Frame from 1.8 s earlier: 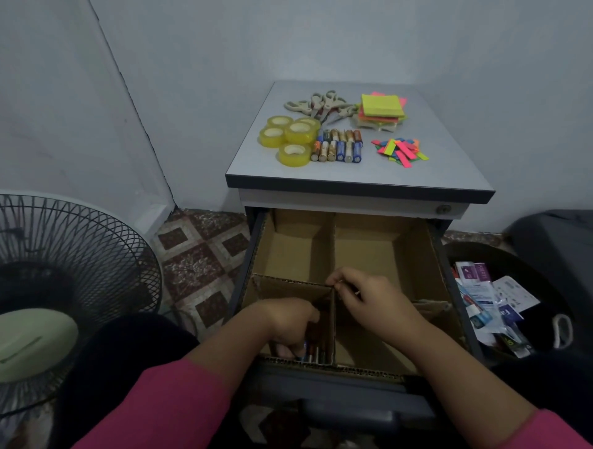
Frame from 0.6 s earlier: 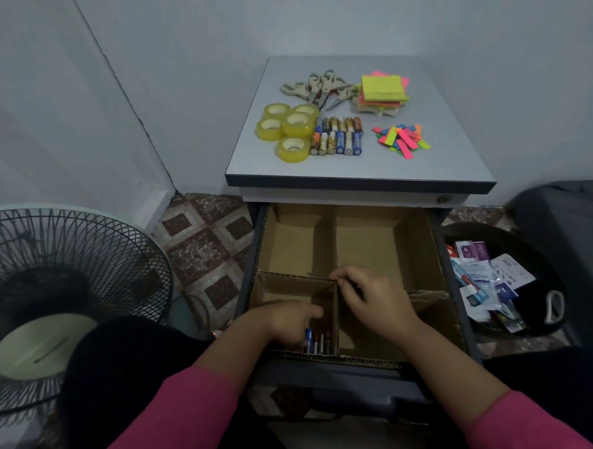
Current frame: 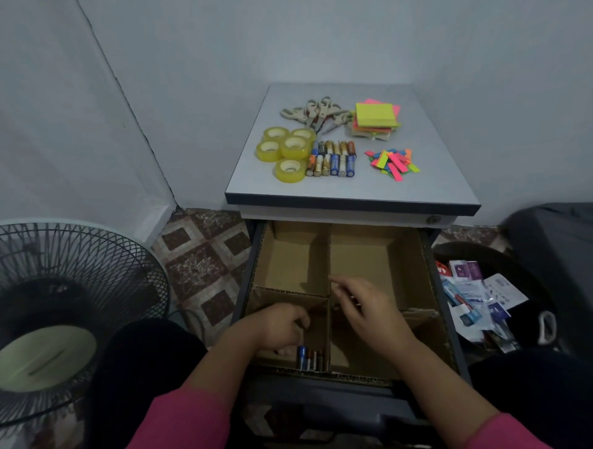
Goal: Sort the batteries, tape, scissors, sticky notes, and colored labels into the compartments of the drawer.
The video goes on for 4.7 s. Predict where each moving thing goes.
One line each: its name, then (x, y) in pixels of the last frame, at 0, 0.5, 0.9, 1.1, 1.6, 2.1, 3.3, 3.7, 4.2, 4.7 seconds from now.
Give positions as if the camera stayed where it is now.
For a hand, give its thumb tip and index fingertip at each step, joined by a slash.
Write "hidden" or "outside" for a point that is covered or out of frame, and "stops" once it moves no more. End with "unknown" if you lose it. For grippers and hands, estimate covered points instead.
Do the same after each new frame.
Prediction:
blue battery: (351, 166) (351, 166) (351, 166) (357, 176) (360, 182) (359, 232) (327, 300) (293, 355) stops
gold and white battery: (343, 165) (343, 165) (343, 165) (344, 175) (346, 173) (335, 225) (321, 331) stops
left hand: (298, 336)/(310, 325) (326, 198)/(335, 194) (344, 171)/(349, 166) (340, 183)/(344, 171) (341, 196)/(343, 169) (333, 233)/(334, 228) (296, 319)/(306, 313) (264, 268)/(272, 264) stops
right hand: (336, 293)/(325, 275) (369, 194)/(365, 177) (354, 178)/(351, 165) (358, 189)/(356, 170) (366, 201)/(361, 189) (375, 235)/(374, 217) (340, 289)/(335, 282) (291, 325)/(289, 328) (296, 322)/(291, 320) (297, 311)/(294, 313)

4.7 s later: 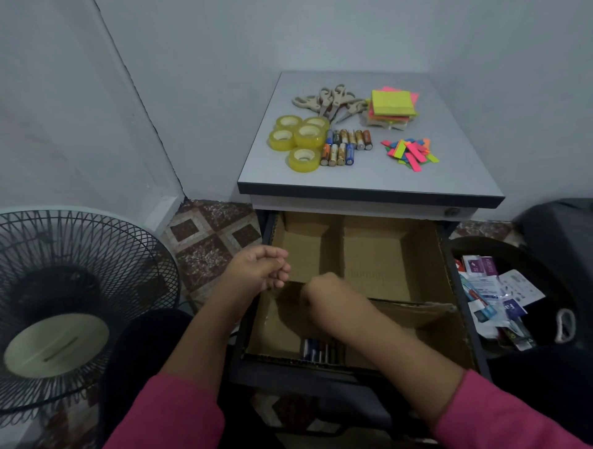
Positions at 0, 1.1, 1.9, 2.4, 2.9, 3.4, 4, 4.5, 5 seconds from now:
blue battery: (349, 154) (353, 160) (359, 205) (352, 263) (351, 266) (350, 267) (352, 267) (303, 338) hidden
gold and white battery: (341, 154) (340, 168) (334, 207) hidden hidden hidden (323, 323) hidden hidden
left hand: (280, 261)/(288, 258) (330, 191)/(340, 157) (325, 203)/(325, 194) (325, 302)/(316, 304) (326, 309)/(324, 310) (298, 313)/(304, 316) (311, 314)/(323, 314) (260, 278)/(274, 271) (264, 279)/(278, 273)
right hand: (309, 304)/(307, 305) (359, 189)/(351, 165) (365, 207)/(366, 189) (362, 259)/(362, 248) (360, 261)/(360, 250) (360, 261)/(360, 249) (361, 261)/(360, 251) (296, 314)/(294, 315) (298, 333)/(297, 322)

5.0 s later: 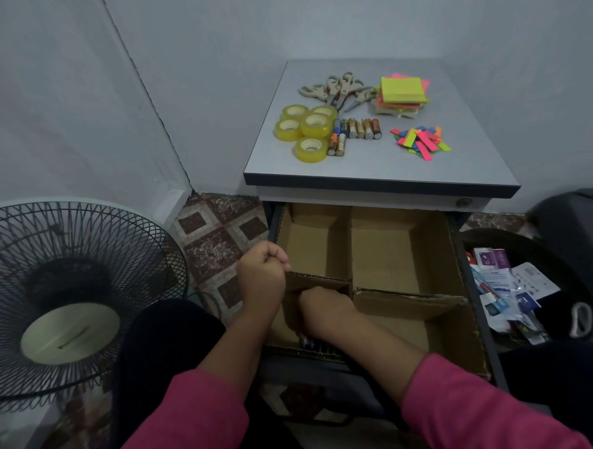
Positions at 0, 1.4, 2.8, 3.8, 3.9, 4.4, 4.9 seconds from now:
gold and white battery: (341, 144) (341, 144) hidden (320, 305) (320, 306) (320, 306) (325, 311)
orange and black battery: (333, 144) (333, 144) (303, 273) hidden hidden hidden hidden
left hand: (270, 271)/(285, 264) (328, 148)/(330, 129) (296, 263)/(300, 257) (292, 292)/(296, 296) (294, 297)/(296, 301) (289, 301)/(292, 307) (303, 307)/(306, 312)
right hand: (305, 324)/(304, 313) (359, 156)/(347, 134) (306, 300)/(306, 299) (344, 345)/(343, 343) (342, 344)/(342, 345) (347, 358)/(346, 353) (349, 287)/(342, 285)

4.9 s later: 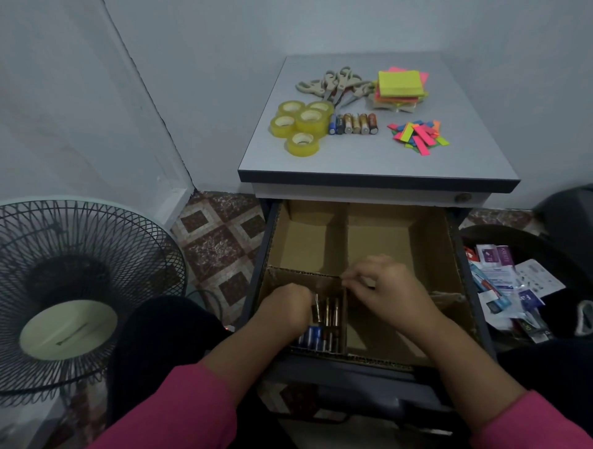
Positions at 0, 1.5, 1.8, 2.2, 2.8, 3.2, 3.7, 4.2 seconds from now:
left hand: (299, 304)/(303, 309) (312, 300)/(306, 306) (291, 301)/(296, 304) (292, 302)/(296, 305) (298, 299)/(301, 303) (299, 305)/(302, 307) (323, 282)/(313, 292) (356, 135)/(362, 125)
right hand: (344, 283)/(337, 282) (347, 278)/(344, 278) (348, 279)/(343, 278) (348, 279)/(344, 278) (348, 279)/(345, 279) (348, 280)/(344, 279) (349, 267)/(345, 263) (381, 148)/(379, 124)

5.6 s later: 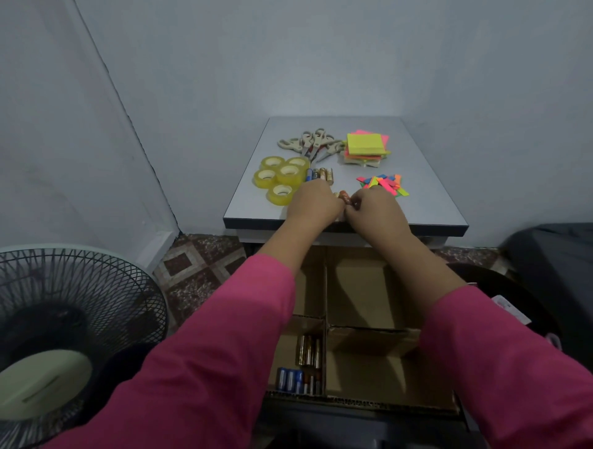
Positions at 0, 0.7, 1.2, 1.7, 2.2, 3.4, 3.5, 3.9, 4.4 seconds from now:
orange and black battery: (346, 197) (333, 288) (330, 291) (279, 334) (265, 343) stops
gold and white battery: (326, 234) (295, 343) (295, 350) hidden hidden hidden hidden hidden (294, 349)
left hand: (336, 199)/(325, 202) (287, 353)/(285, 361) (290, 344)/(285, 352) (246, 273)/(254, 276) (245, 277)/(253, 278) (246, 278)/(254, 279) (246, 278)/(255, 280) (253, 274)/(262, 279) (319, 192)/(321, 182)
right hand: (348, 200)/(355, 210) (339, 296)/(338, 285) (337, 300)/(335, 290) (283, 340)/(280, 333) (273, 347)/(273, 353) (267, 353)/(270, 351) (268, 354)/(270, 352) (276, 316)/(274, 316) (337, 193)/(338, 176)

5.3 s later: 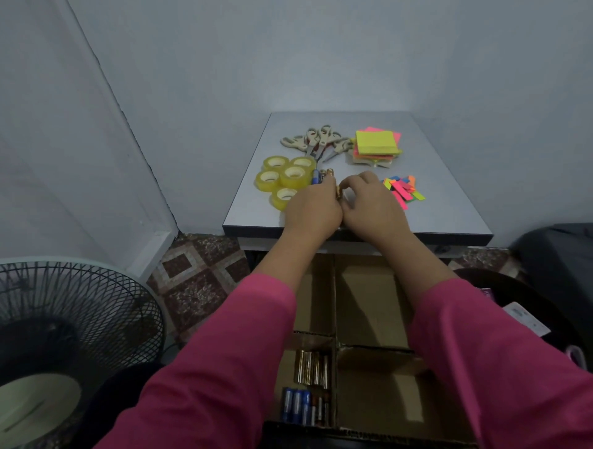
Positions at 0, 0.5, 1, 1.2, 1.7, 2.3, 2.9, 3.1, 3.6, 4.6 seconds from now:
gold and white battery: (338, 192) (341, 194) (337, 202) (333, 205) (347, 276) (334, 297) (316, 323) (283, 369) stops
gold and white battery: (330, 175) hidden hidden hidden (300, 376) (295, 373) (291, 370) stops
left hand: (330, 191)/(330, 187) (331, 186)/(328, 179) (330, 208)/(325, 214) (327, 218)/(316, 227) (301, 365)/(302, 366) (290, 364)/(288, 362) (257, 304)/(264, 311) (249, 301)/(257, 305) (251, 303)/(261, 305) (269, 286)/(278, 287)
right hand: (343, 195)/(344, 185) (340, 198)/(339, 183) (342, 207)/(340, 183) (340, 209)/(341, 210) (360, 286)/(358, 268) (348, 303)/(343, 289) (319, 333)/(313, 314) (281, 371)/(287, 375) (280, 369)/(275, 367) (301, 286)/(301, 281)

